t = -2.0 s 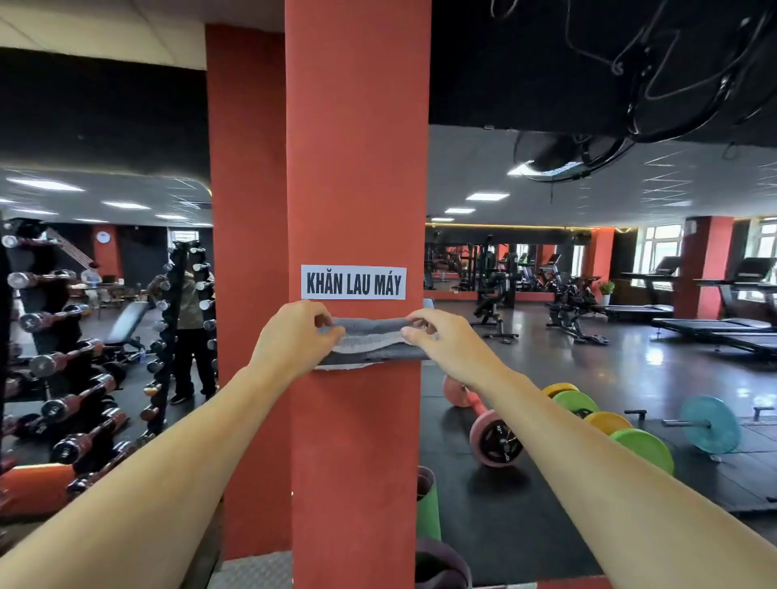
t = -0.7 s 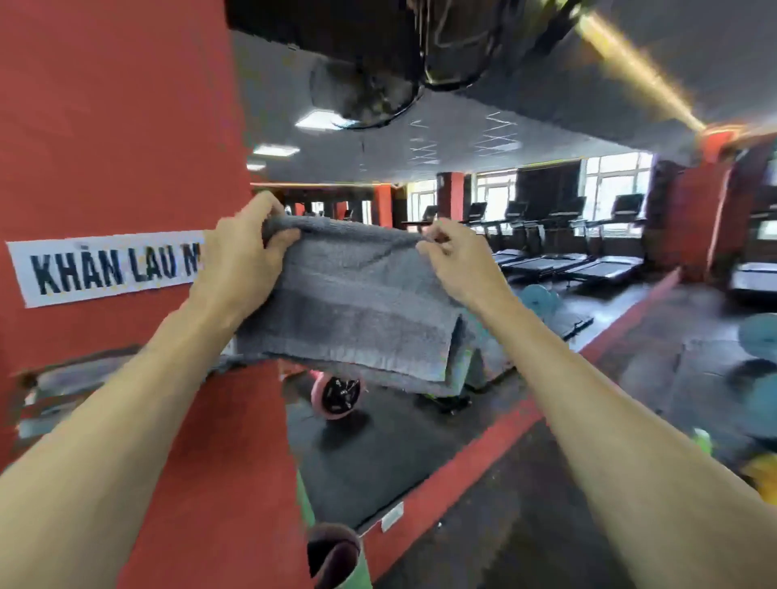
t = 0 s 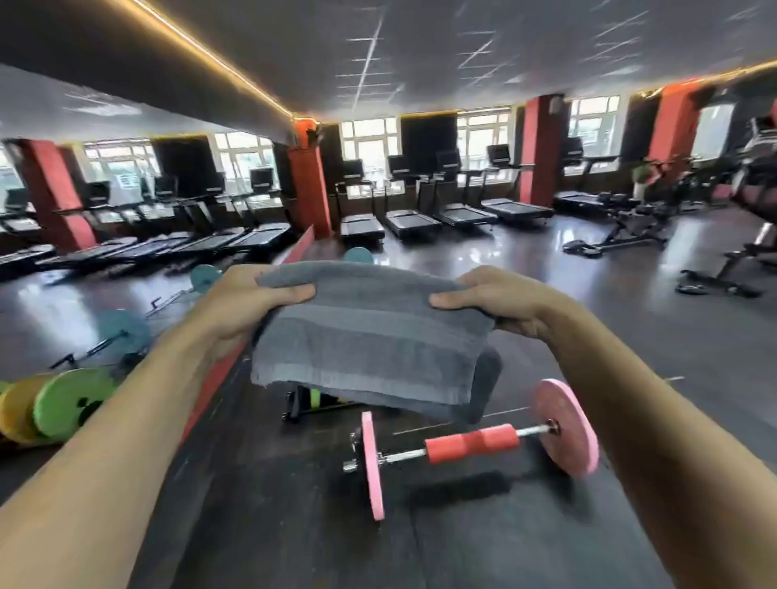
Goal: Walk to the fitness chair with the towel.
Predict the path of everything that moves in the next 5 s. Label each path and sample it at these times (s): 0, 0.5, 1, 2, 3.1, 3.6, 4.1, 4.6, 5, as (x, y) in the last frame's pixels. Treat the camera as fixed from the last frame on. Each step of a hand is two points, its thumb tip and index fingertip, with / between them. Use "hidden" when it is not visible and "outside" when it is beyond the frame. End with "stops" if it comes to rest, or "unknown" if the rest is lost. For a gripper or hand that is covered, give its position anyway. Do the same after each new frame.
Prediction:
gray towel: (374, 338) outside outside hidden hidden hidden hidden hidden hidden
left hand: (311, 298)/(314, 286) outside outside unknown
right hand: (428, 304)/(433, 314) outside outside unknown

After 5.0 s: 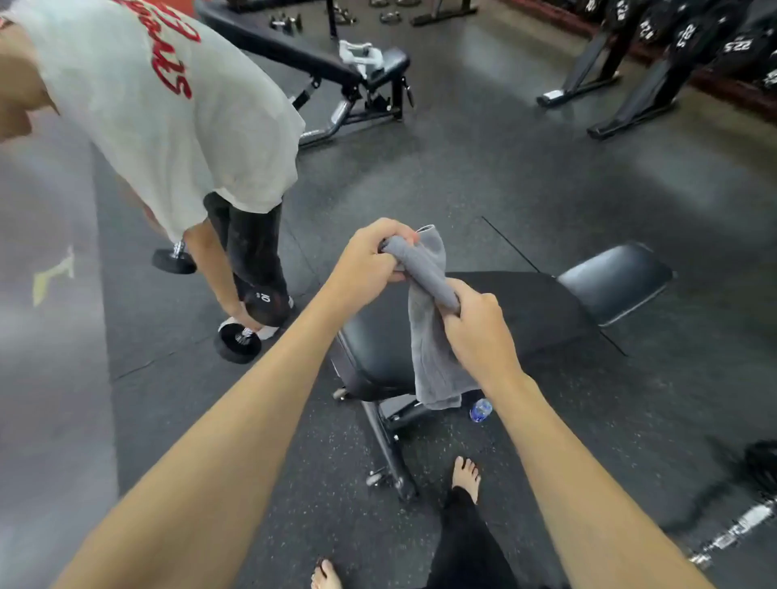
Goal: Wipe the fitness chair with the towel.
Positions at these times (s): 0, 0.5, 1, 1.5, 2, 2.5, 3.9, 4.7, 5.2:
gray towel: (431, 318) (385, 308) (382, 331) (431, 322) (417, 325) (476, 323) (515, 316) (505, 309) (493, 325)
left hand: (386, 265)/(413, 257) (345, 289)/(343, 277) (337, 281)/(346, 280) (344, 278)/(338, 267) (377, 282)/(359, 275) (431, 285)/(414, 274) (450, 296)/(429, 281) (461, 291)/(434, 279) (457, 289)/(434, 283)
right hand: (447, 304)/(430, 299) (379, 291)/(374, 297) (357, 350)/(353, 312) (414, 303)/(416, 286) (413, 310)/(394, 290) (466, 312)/(462, 291) (514, 303)/(509, 284) (501, 292)/(489, 275) (496, 322)/(477, 304)

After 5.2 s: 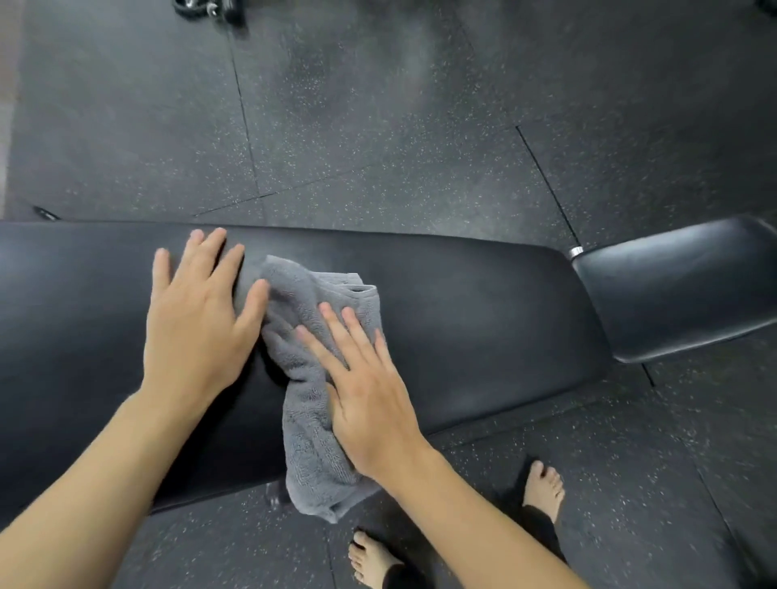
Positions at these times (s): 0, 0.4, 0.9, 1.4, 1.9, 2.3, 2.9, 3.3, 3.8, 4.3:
gray towel: (325, 379) (556, 340) (483, 306) (567, 336) (569, 323) (644, 288) (730, 264) (642, 280) (671, 269) (751, 281)
left hand: (258, 283)/(233, 253) (445, 298)/(421, 263) (439, 291)/(419, 260) (446, 289)/(418, 256) (531, 288)/(512, 257) (573, 281)/(551, 255) (575, 282)/(551, 256) (573, 281)/(549, 255) (575, 282)/(549, 257) (579, 282)/(553, 256)
right hand: (335, 372)/(308, 321) (555, 321)/(566, 285) (474, 285)/(457, 251) (565, 326)/(553, 295) (569, 310)/(550, 280) (628, 278)/(620, 255) (730, 255)/(712, 230) (621, 271)/(615, 245) (657, 230)/(662, 236) (772, 249)/outside

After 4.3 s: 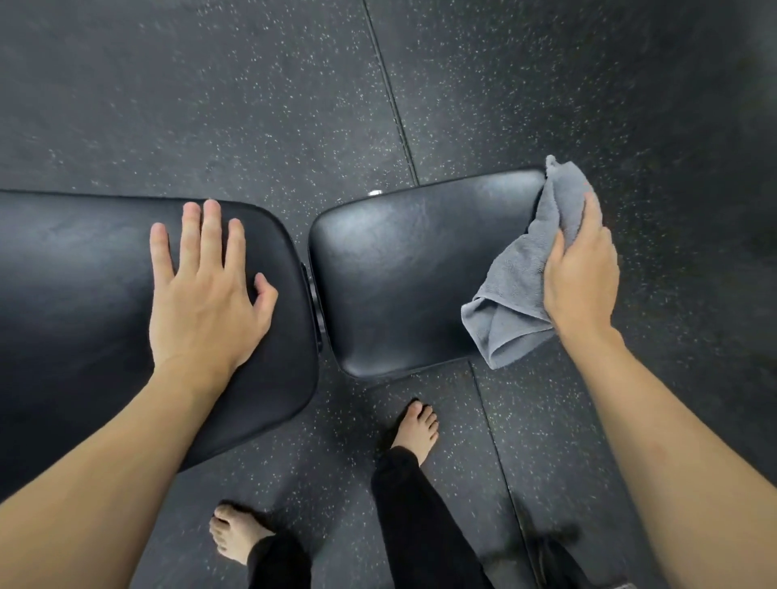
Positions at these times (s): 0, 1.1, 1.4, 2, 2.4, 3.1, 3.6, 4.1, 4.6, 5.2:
gray towel: (532, 270) (449, 284) (335, 276) (75, 307) outside outside outside hidden hidden hidden
left hand: (254, 274)/(220, 223) (253, 272)/(222, 219) (222, 261)/(204, 212) outside outside unknown
right hand: (560, 226)/(592, 195) (437, 291)/(446, 245) (330, 243)/(331, 206) (10, 296)/(70, 214) outside outside outside unknown

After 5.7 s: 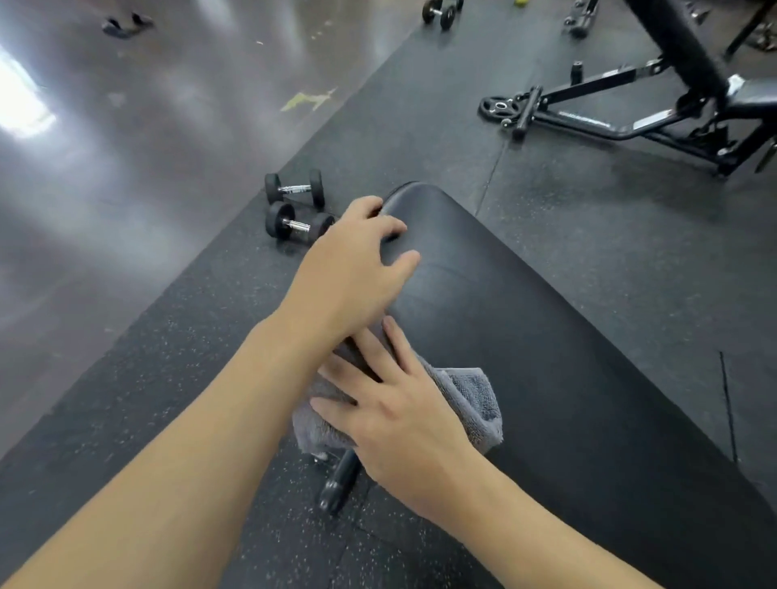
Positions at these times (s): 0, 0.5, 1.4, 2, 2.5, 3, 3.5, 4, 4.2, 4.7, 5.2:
gray towel: (401, 410) (525, 481) (650, 566) outside outside (721, 467) (655, 405) (505, 272) (458, 232) (384, 274) (529, 354)
left hand: (411, 249)/(405, 225) (499, 340)/(482, 304) (663, 463)/(645, 427) (730, 498)/(712, 447) (731, 499)/(708, 445) (725, 492)/(699, 444) (628, 423)/(609, 381) (470, 312)/(440, 255) (462, 275)/(443, 208) (384, 210)/(381, 203) (503, 292)/(472, 248)
right hand: (349, 409)/(332, 406) (507, 516)/(512, 461) outside/(647, 536) outside outside/(773, 553) (735, 441)/(714, 463) (652, 369)/(643, 396) (499, 234)/(497, 258) (446, 195)/(446, 214) (315, 269)/(318, 227) (525, 367)/(531, 317)

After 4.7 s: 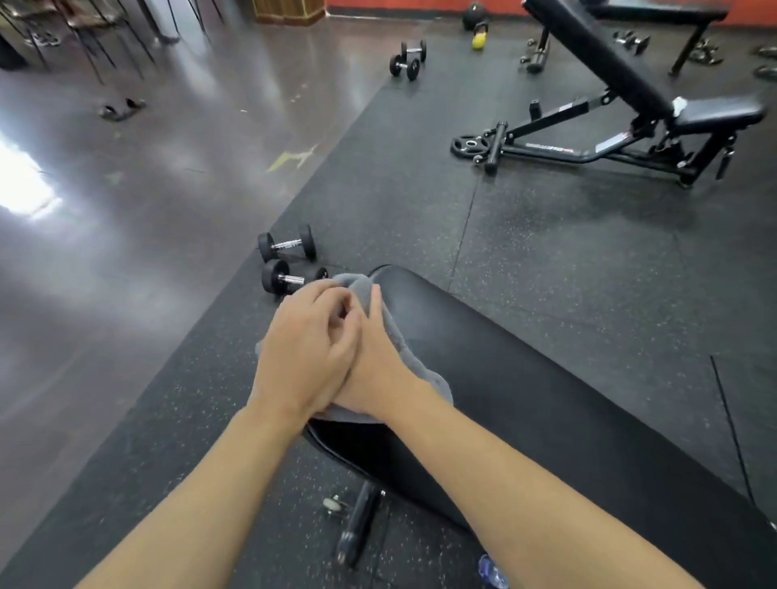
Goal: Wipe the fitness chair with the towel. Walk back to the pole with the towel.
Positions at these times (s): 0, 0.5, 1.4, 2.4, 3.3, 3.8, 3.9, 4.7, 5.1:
gray towel: (364, 352) (498, 407) (602, 467) (535, 444) outside hidden hidden hidden hidden
left hand: (355, 311)/(354, 299) (465, 360)/(439, 318) (457, 371)/(446, 311) (475, 379)/(459, 330) outside unknown
right hand: (305, 357)/(305, 318) (496, 419)/(497, 372) (583, 451)/(609, 423) (487, 475)/(507, 401) outside unknown

